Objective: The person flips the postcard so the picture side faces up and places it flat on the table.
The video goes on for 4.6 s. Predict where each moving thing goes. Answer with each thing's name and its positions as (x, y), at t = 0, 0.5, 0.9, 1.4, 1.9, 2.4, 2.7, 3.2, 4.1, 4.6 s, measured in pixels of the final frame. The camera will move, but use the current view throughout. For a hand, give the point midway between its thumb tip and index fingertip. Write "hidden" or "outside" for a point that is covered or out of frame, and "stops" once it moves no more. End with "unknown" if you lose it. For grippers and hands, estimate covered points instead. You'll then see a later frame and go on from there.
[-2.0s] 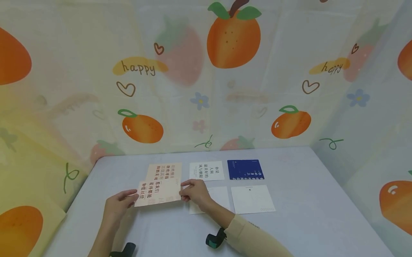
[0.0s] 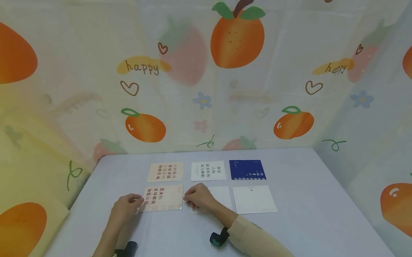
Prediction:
red postcard with white back: (214, 197) (214, 197) (214, 197) (214, 197) (209, 200) (209, 198) (209, 198) (208, 198) (208, 196) (208, 191)
left hand: (138, 198) (161, 190) (179, 191) (186, 194) (189, 194) (188, 192) (187, 194) (183, 195) (185, 195) (185, 190)
right hand: (181, 198) (194, 188) (210, 184) (223, 189) (222, 190) (223, 189) (223, 191) (223, 194) (224, 190) (225, 186)

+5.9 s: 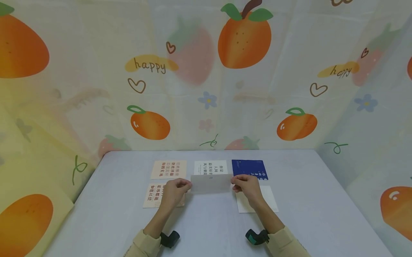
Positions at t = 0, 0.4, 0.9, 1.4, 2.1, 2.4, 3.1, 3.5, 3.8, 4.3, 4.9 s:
red postcard with white back: (212, 184) (211, 182) (212, 183) (211, 183) (212, 187) (212, 188) (212, 191) (212, 193) stops
left hand: (188, 184) (187, 184) (188, 183) (186, 181) (188, 185) (188, 188) (189, 192) (189, 194) (190, 195) (190, 191) (203, 191)
right hand: (228, 179) (229, 177) (228, 178) (227, 180) (227, 183) (227, 185) (227, 188) (226, 191) (225, 191) (230, 190) (245, 185)

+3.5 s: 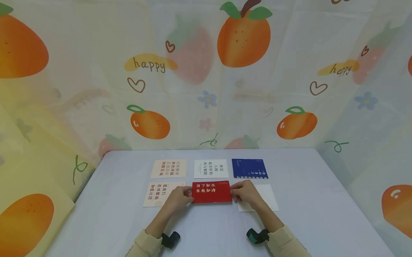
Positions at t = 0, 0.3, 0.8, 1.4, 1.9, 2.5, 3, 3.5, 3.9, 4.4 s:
left hand: (190, 193) (190, 194) (190, 191) (203, 190) (224, 195) (235, 200) (237, 196) (238, 198) (239, 196) (235, 194)
right hand: (226, 190) (226, 190) (230, 189) (246, 184) (258, 185) (269, 192) (267, 192) (270, 191) stops

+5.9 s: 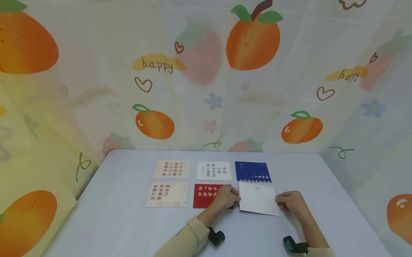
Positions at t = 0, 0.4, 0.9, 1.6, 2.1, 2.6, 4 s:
blue postcard with large white characters and white back: (259, 198) (259, 195) (260, 189) (262, 190) (260, 189) (259, 191) (258, 196)
left hand: (236, 197) (237, 194) (236, 189) (236, 185) (234, 185) (235, 187) (234, 194)
right hand: (273, 199) (275, 194) (275, 190) (276, 187) (275, 187) (274, 190) (273, 197)

